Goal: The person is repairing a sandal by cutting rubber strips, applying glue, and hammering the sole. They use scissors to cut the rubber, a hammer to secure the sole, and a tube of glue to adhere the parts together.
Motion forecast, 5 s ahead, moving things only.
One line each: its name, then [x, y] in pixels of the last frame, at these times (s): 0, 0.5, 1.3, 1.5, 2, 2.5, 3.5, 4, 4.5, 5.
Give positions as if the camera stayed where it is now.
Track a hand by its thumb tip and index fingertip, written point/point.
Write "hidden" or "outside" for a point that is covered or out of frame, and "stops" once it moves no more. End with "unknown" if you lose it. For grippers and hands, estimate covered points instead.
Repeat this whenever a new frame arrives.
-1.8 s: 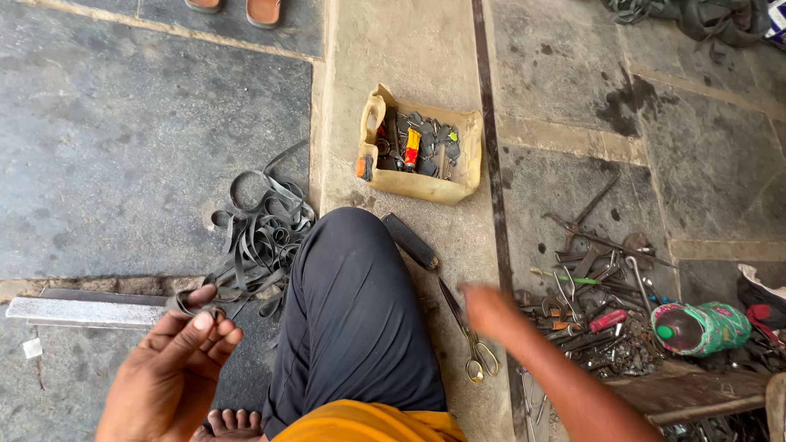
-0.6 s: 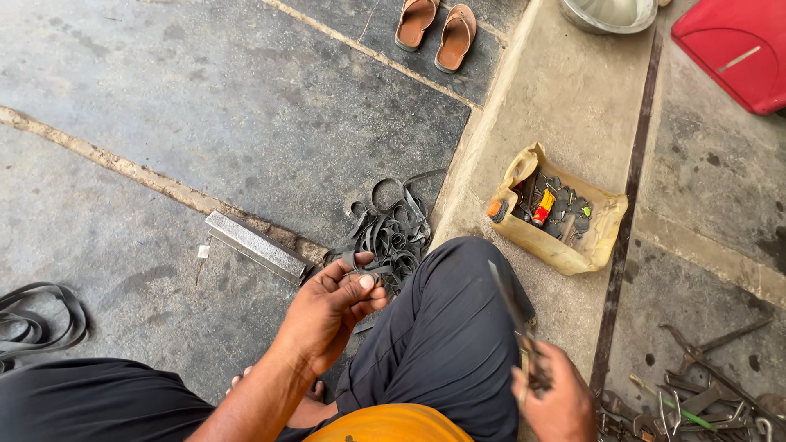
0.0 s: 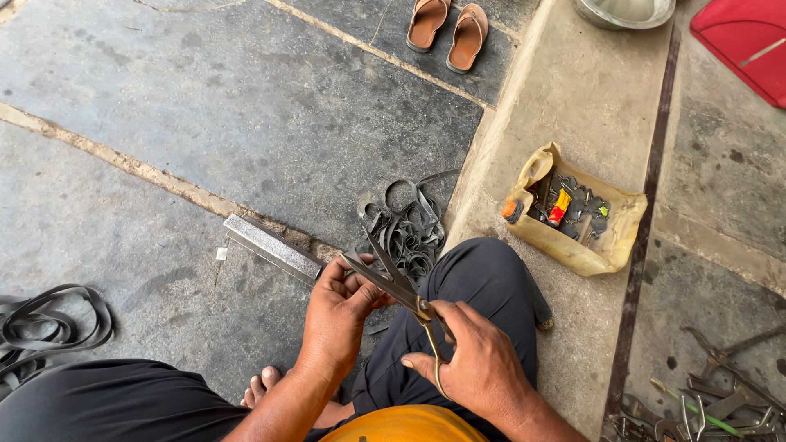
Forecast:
brass-handled scissors: [415, 306] [414, 307] [459, 301] [551, 305] [566, 398] [567, 389] stops
long black rubber strip: [357, 269] [355, 269] [365, 260] [355, 264] [344, 276] [345, 273] [311, 259] [196, 299] [205, 320] [339, 282]
left hand: [378, 275]/[373, 261] [377, 276]/[370, 263] [380, 274]/[376, 264] [374, 279]/[373, 274] [330, 266]/[321, 267] [344, 263]/[345, 274] [174, 300]/[166, 297] outside/[2, 381] [18, 344]/[41, 342] [318, 297]/[317, 286]
right hand: [407, 363]/[428, 303] [414, 346]/[425, 305] [448, 346]/[467, 301] [526, 326]/[555, 312] [552, 414]/[577, 407] [360, 287]/[356, 236] [445, 234]/[433, 242] [462, 219]/[448, 224] [388, 259]/[392, 268] [364, 275]/[366, 282]

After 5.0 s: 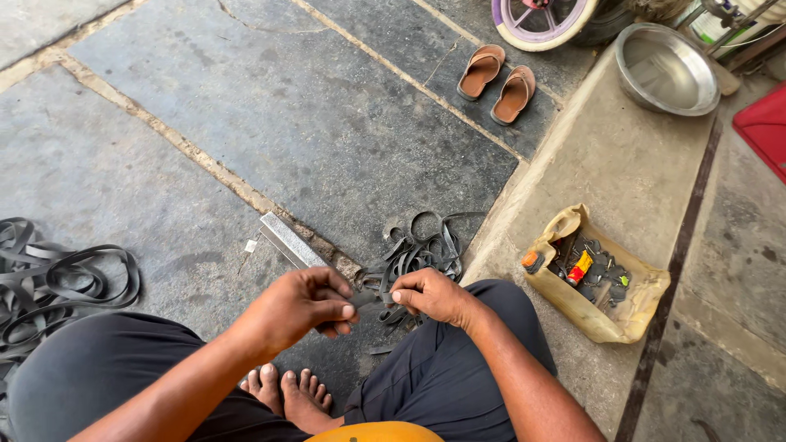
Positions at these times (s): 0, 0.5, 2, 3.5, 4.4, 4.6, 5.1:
long black rubber strip: [368, 298] [357, 318] [328, 270] [376, 285] [389, 291] [388, 295] [401, 284]
left hand: [351, 306]/[351, 297] [343, 325]/[334, 326] [152, 268]/[134, 276] [326, 315]/[320, 313] [383, 294]/[395, 294] [385, 294]/[392, 298] [387, 298]/[395, 301]
right hand: [391, 297]/[391, 305] [378, 316]/[382, 322] [506, 285]/[504, 288] [443, 269]/[434, 267] [412, 308]/[400, 273] [408, 314]/[400, 277] [418, 311]/[441, 275]

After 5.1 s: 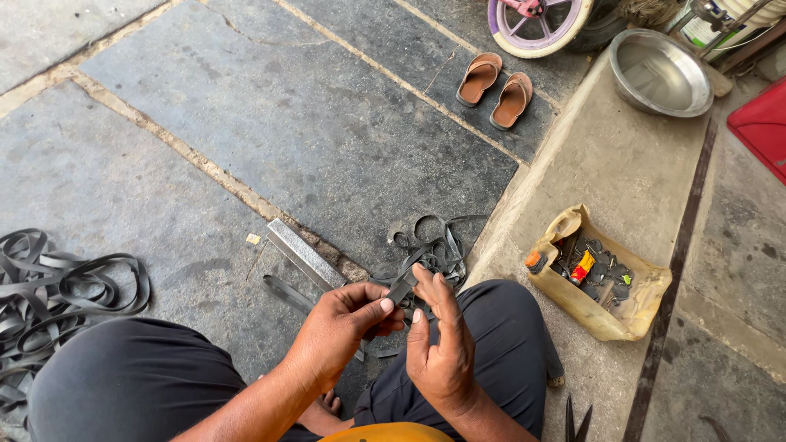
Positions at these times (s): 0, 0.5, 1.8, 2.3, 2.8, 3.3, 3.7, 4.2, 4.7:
long black rubber strip: [400, 286] [403, 288] [402, 292] [410, 298] [408, 298] [409, 292] [403, 305] [409, 322] [419, 336]
left hand: [387, 300]/[395, 303] [389, 301]/[398, 304] [392, 298]/[389, 305] [400, 310]/[394, 303] [392, 309]/[394, 298] [406, 305]/[421, 320] [401, 311]/[417, 324] [401, 329]/[415, 339] [409, 345]/[425, 345]
right hand: [418, 312]/[439, 275] [417, 305]/[435, 274] [408, 297]/[397, 290] [419, 289]/[407, 287] [422, 283]/[411, 281] [416, 291]/[407, 288] [411, 295]/[407, 300] [410, 317]/[413, 320] [429, 325]/[434, 333]

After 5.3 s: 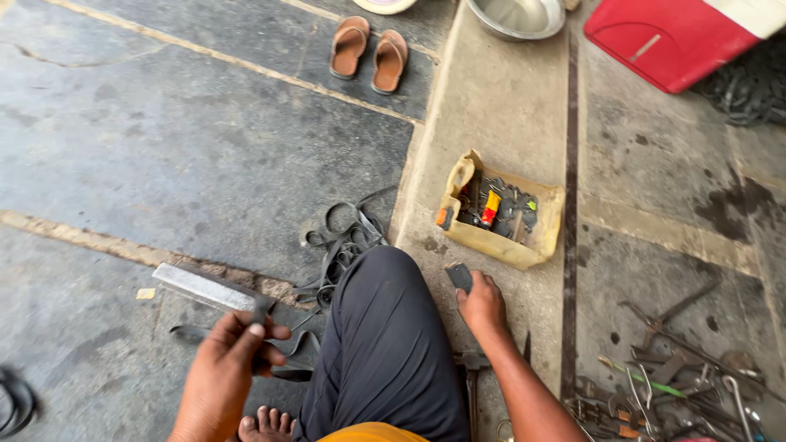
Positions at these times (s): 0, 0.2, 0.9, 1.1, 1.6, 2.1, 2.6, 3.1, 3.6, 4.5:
long black rubber strip: [260, 312] [240, 303] [270, 337] [271, 335] [275, 358] [266, 353] [273, 350] [260, 340] [257, 349] [234, 336]
dark sandpaper-wrapped wooden block: [462, 280] [459, 280] [342, 318] [327, 327] [289, 355] [284, 311] [290, 294] [287, 323] [278, 398] [236, 390]
left hand: [259, 329]/[271, 324] [236, 321]/[241, 292] [262, 348]/[276, 334] [263, 347]/[274, 330] [284, 362]/[291, 345] [271, 355]/[276, 343] [271, 361]/[274, 349] [253, 358]/[263, 340] [257, 360]/[267, 341] [238, 332]/[245, 320]
right hand: [457, 289]/[472, 272] [448, 277]/[467, 265] [336, 299]/[336, 272] [337, 307]/[324, 290] [293, 315]/[308, 265] [290, 276]/[307, 234] [299, 264]/[315, 223] [297, 290]/[311, 240] [285, 340]/[292, 288] [247, 354]/[254, 288]

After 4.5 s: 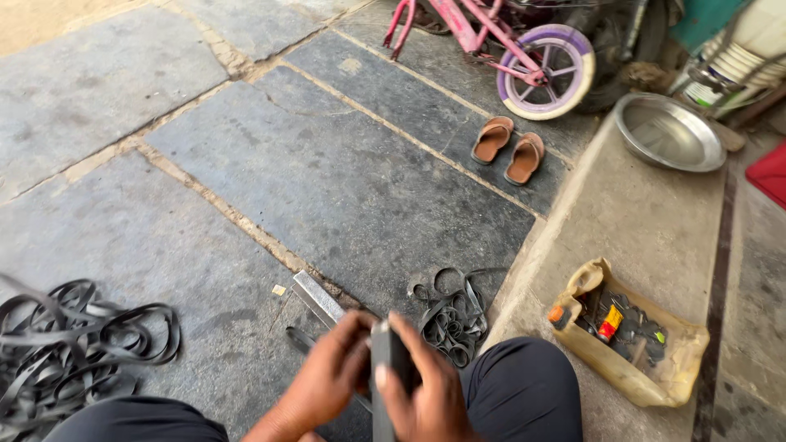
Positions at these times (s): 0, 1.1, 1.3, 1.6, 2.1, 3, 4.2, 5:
long black rubber strip: [366, 340] [395, 340] [369, 306] [372, 313] [381, 337] [383, 338] [401, 350] [389, 347]
dark sandpaper-wrapped wooden block: [388, 378] [426, 289] [427, 330] [426, 332] [400, 358] [407, 372] [440, 303] [410, 349]
left hand: [371, 338]/[377, 331] [385, 347]/[398, 328] [362, 324]/[370, 296] [364, 328]/[374, 314] [384, 343]/[395, 328] [381, 348]/[396, 325] [394, 356]/[404, 347] [390, 359]/[401, 345]
right hand: [389, 355]/[404, 303] [430, 268]/[451, 238] [443, 297]/[447, 259] [428, 315]/[435, 268] [398, 329]/[421, 284] [404, 336]/[433, 280] [449, 272]/[474, 247] [412, 324]/[435, 283]

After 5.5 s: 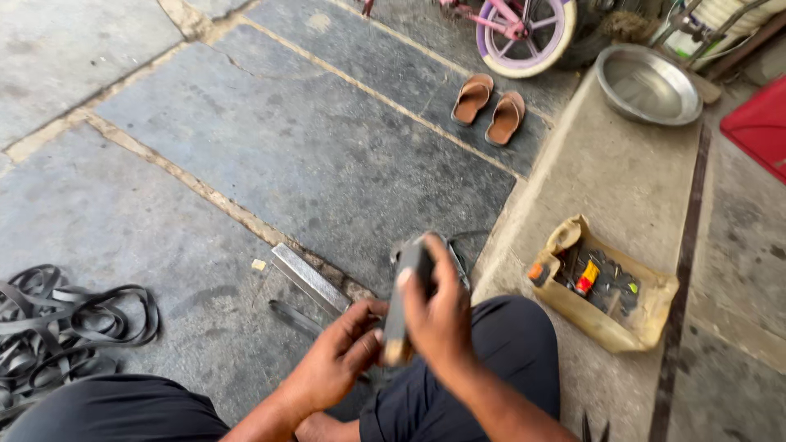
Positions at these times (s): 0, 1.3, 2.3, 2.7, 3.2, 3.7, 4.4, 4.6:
long black rubber strip: [379, 327] [386, 337] [340, 336] [345, 346] [374, 340] [373, 352] [364, 349] [366, 350]
dark sandpaper-wrapped wooden block: [405, 301] [412, 353] [593, 375] stops
yellow and red glue tube: [587, 276] [587, 276] [587, 276] [600, 273] [417, 350] [411, 357] [403, 355] [410, 357]
left hand: [383, 336]/[397, 323] [388, 345]/[406, 324] [338, 342]/[342, 337] [344, 347]/[347, 347] [369, 352]/[375, 348] [372, 355]/[377, 357] [360, 354]/[365, 352] [362, 355]/[368, 354]
right hand: [410, 278]/[432, 243] [406, 322]/[426, 276] [584, 295]/[588, 286] [589, 281]/[592, 278] [409, 371]/[407, 341] [406, 360]/[401, 346] [402, 369]/[391, 358] [397, 394]/[395, 378]

